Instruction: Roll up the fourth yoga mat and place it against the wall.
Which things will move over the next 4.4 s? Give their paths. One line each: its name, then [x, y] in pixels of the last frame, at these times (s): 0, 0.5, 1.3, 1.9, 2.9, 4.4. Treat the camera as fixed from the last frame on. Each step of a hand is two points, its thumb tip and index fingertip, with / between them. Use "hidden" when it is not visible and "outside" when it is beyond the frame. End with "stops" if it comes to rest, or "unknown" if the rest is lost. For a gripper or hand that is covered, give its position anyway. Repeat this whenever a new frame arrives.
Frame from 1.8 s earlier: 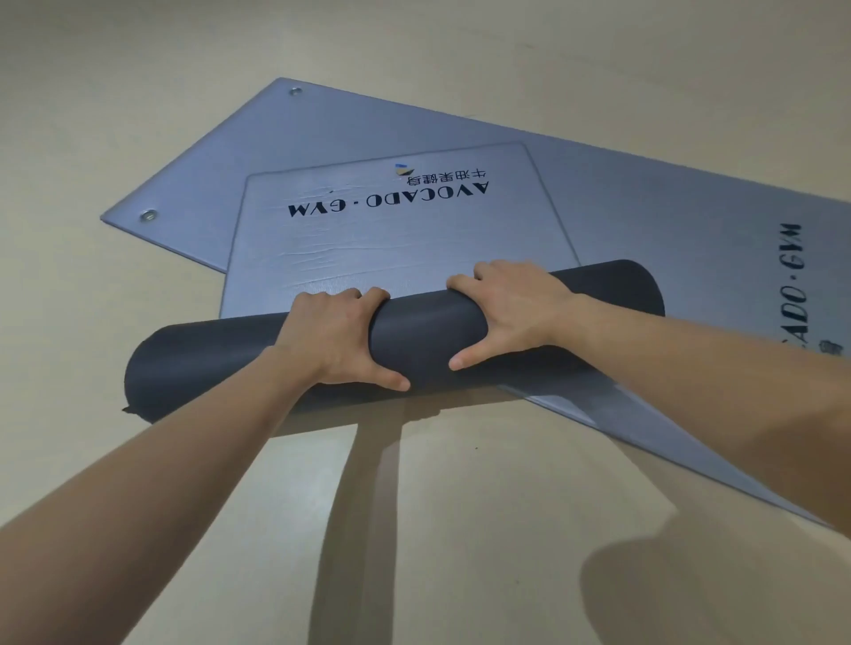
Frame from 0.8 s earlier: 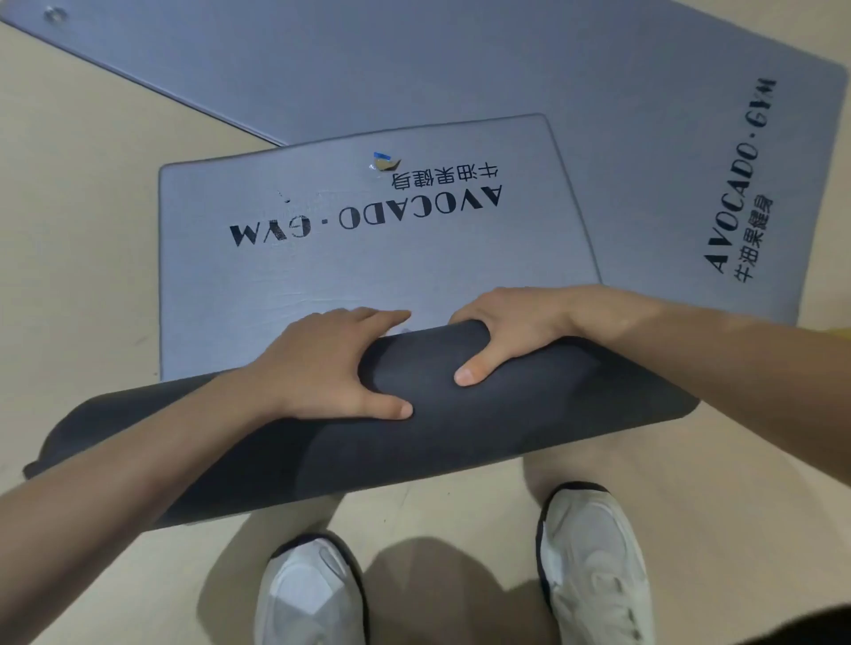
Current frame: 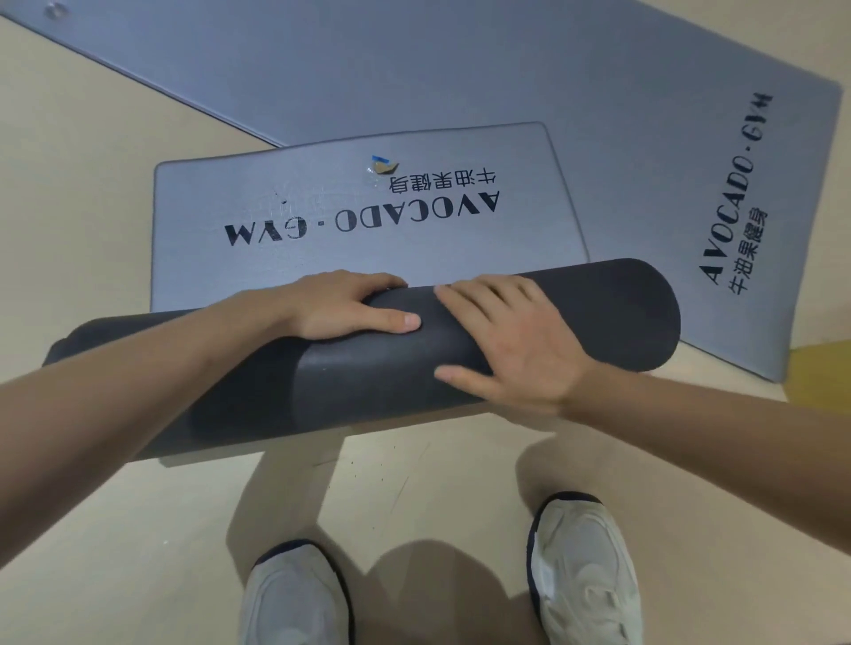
blue-grey yoga mat with black underside: [372, 346] [363, 314] [357, 246] [361, 196] [340, 144] [317, 221]
left hand: [422, 313]/[412, 289] [404, 342]/[385, 281] [375, 206]/[363, 187] [367, 270]/[347, 129] [377, 208]/[371, 86] [436, 351]/[443, 258]
right hand: [439, 361]/[449, 288] [423, 291]/[425, 246] [430, 252]/[426, 185] [445, 215]/[459, 135] [448, 154]/[446, 86] [466, 265]/[458, 241]

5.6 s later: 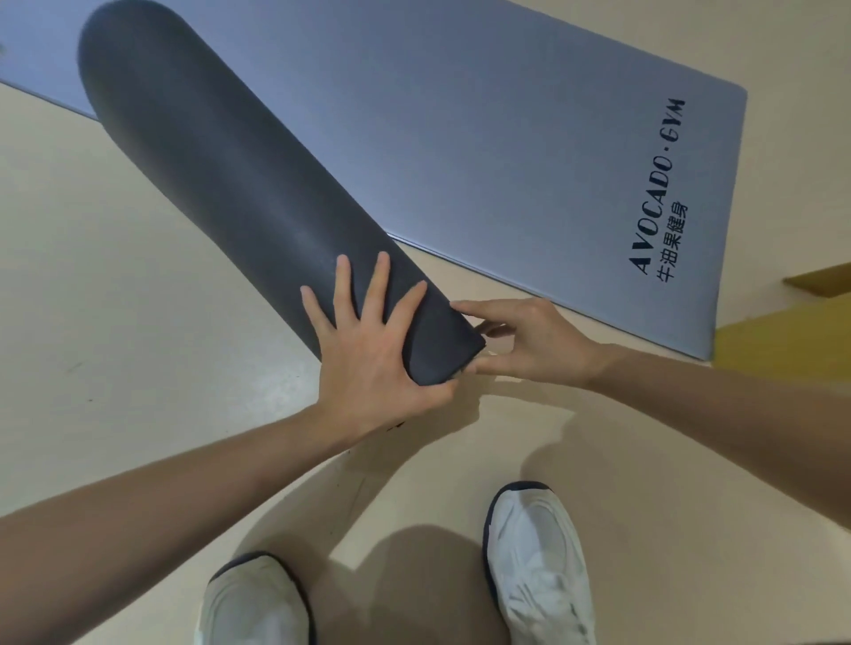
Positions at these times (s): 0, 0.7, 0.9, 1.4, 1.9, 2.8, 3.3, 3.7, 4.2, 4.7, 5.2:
blue-grey yoga mat with black underside: [279, 206] [277, 230] [277, 213] [210, 108] outside outside hidden hidden hidden hidden hidden
left hand: [458, 378]/[417, 289] [421, 407]/[342, 312] [394, 397]/[329, 286] [175, 120]/[120, 4] unknown
right hand: [464, 363]/[452, 300] [426, 386]/[418, 288] [420, 358]/[414, 268] [365, 166]/[328, 54] unknown

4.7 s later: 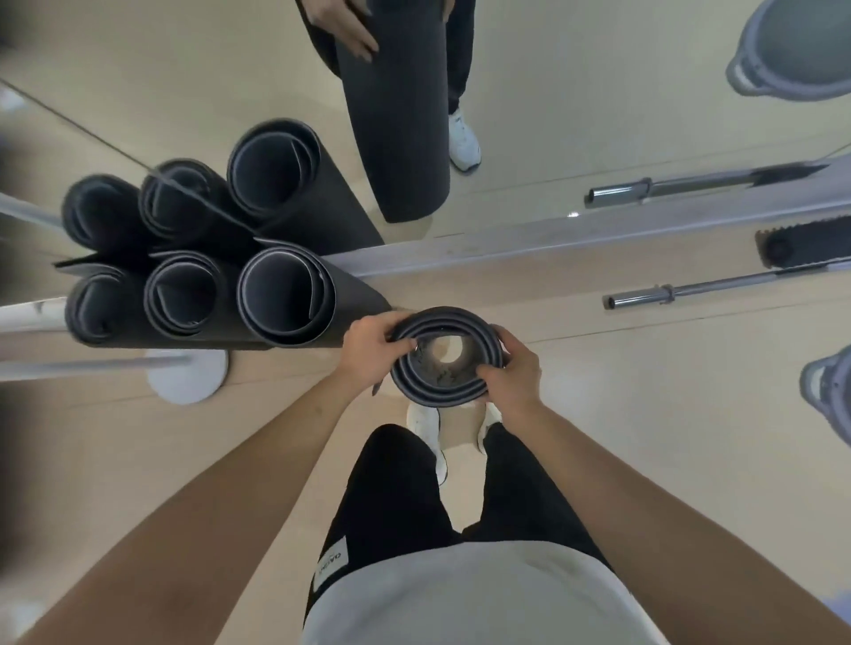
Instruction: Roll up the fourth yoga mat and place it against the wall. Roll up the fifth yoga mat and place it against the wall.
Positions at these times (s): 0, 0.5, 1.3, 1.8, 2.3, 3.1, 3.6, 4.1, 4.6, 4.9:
blue-grey yoga mat with black underside: [445, 356] [417, 282] [400, 281] [407, 281] [407, 281] hidden hidden hidden hidden hidden
left hand: [413, 343]/[420, 317] [379, 263]/[389, 236] [345, 282]/[342, 266] [390, 364]/[397, 355] [559, 608]/[566, 601] outside outside outside outside outside
right hand: [486, 380]/[475, 333] [425, 313]/[445, 280] [414, 295]/[437, 292] [459, 368]/[465, 361] outside outside outside outside outside outside

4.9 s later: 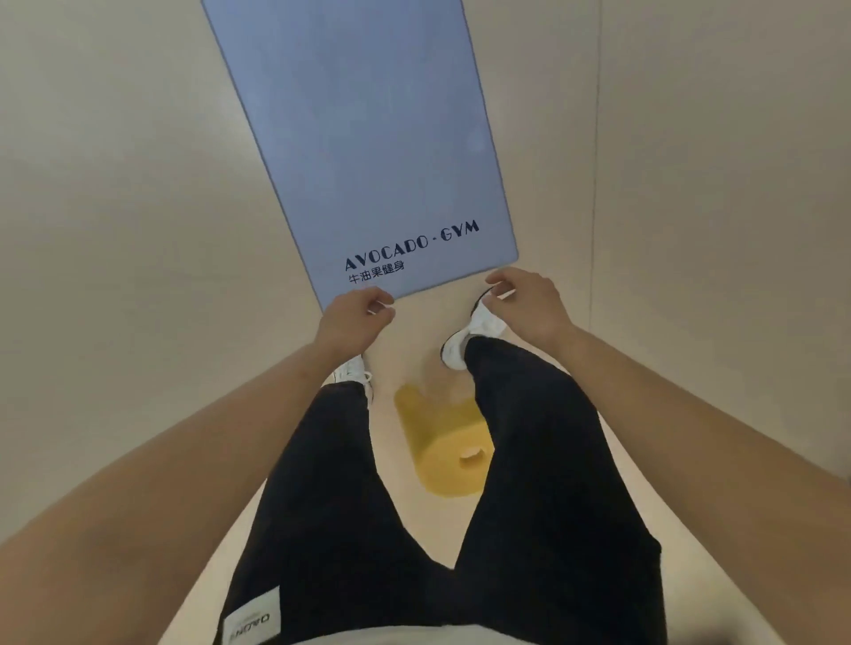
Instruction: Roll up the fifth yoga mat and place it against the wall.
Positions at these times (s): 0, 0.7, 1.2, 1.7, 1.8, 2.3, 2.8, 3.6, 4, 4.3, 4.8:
blue-grey yoga mat with metal eyelets: [366, 120] [366, 120] [417, 239] [405, 189] [409, 195] [412, 259] [405, 274] [421, 293] [429, 308] [423, 301] [418, 288]
left hand: [391, 309]/[393, 304] [421, 304]/[405, 277] [414, 285]/[403, 281] [398, 273]/[388, 269] [399, 274]/[390, 271] [408, 333]/[390, 339] [399, 319]/[381, 333] [418, 321]/[402, 292] [429, 341]/[409, 313] [422, 327]/[406, 310] [417, 313]/[392, 290]
right hand: [486, 298]/[487, 286] [443, 301]/[439, 273] [435, 285]/[435, 270] [436, 255]/[446, 256] [438, 255]/[448, 259] [451, 315]/[472, 318] [455, 309]/[457, 293] [449, 327]/[438, 280] [447, 332]/[440, 300] [444, 320]/[450, 288] [440, 305]/[450, 281]

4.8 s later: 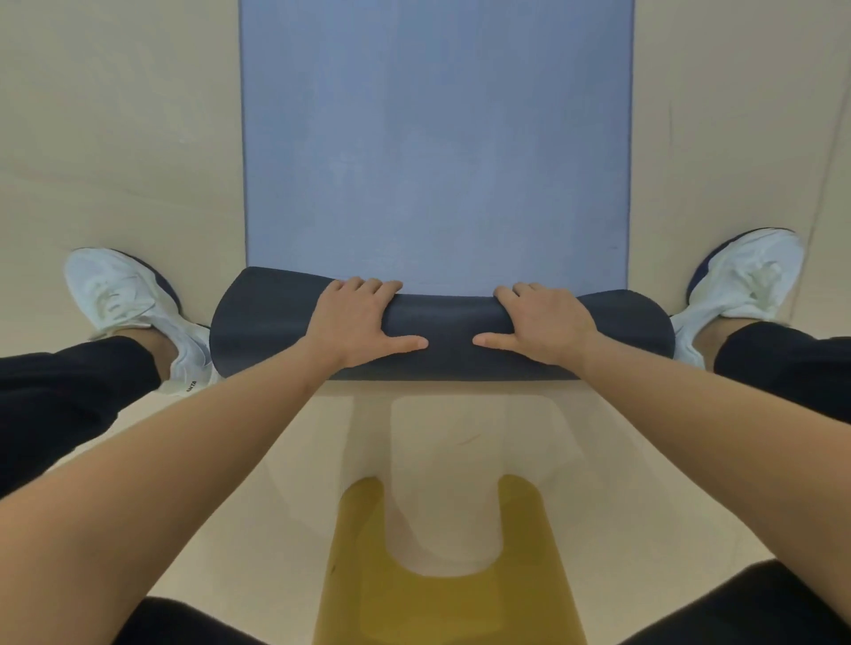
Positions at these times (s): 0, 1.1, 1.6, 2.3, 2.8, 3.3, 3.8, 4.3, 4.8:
blue-grey yoga mat with metal eyelets: [436, 239] [436, 189] [440, 224] [440, 234] [438, 198] [444, 164] [448, 136] [454, 243] [445, 276]
left hand: [426, 340]/[394, 288] [425, 270]/[413, 218] [415, 300]/[398, 257] [406, 352]/[420, 265] [423, 280]/[427, 204] [424, 277]/[417, 174] [430, 206]/[426, 154] [442, 336]/[432, 287] [429, 387]/[429, 306]
right hand: [477, 337]/[508, 302] [484, 300]/[495, 226] [478, 320]/[494, 273] [474, 296]/[501, 271] [466, 302]/[495, 229] [469, 224]/[484, 186] [482, 232]/[496, 140] [502, 347]/[499, 275] [468, 356]/[471, 314]

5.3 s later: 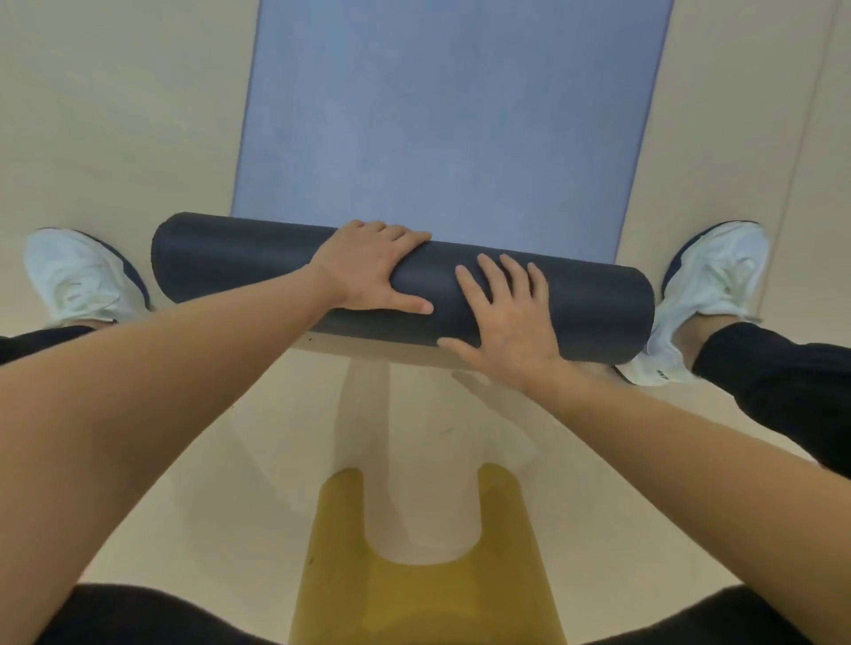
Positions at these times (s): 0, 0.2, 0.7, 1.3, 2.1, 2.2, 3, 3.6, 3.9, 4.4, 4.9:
blue-grey yoga mat with metal eyelets: [419, 239] [421, 225] [440, 178] [459, 132] [434, 246] [429, 281] [416, 270] [406, 223] [396, 201] [395, 158] [400, 126]
left hand: [434, 307]/[424, 233] [439, 267]/[426, 207] [412, 241]/[400, 173] [423, 229]/[421, 119] [409, 309]/[411, 255] [407, 347]/[409, 292] [430, 344]/[401, 268] [404, 202]/[378, 179] [399, 247]/[384, 204] [419, 217]/[381, 111] [395, 155]/[382, 66]
right hand: [442, 341]/[469, 269] [441, 339]/[470, 244] [452, 251]/[467, 183] [461, 190]/[486, 129] [465, 304]/[464, 246] [461, 339]/[454, 281] [459, 260]/[465, 202] [451, 286]/[449, 206] [443, 228]/[442, 156] [459, 181]/[481, 105] [463, 144]/[463, 53]

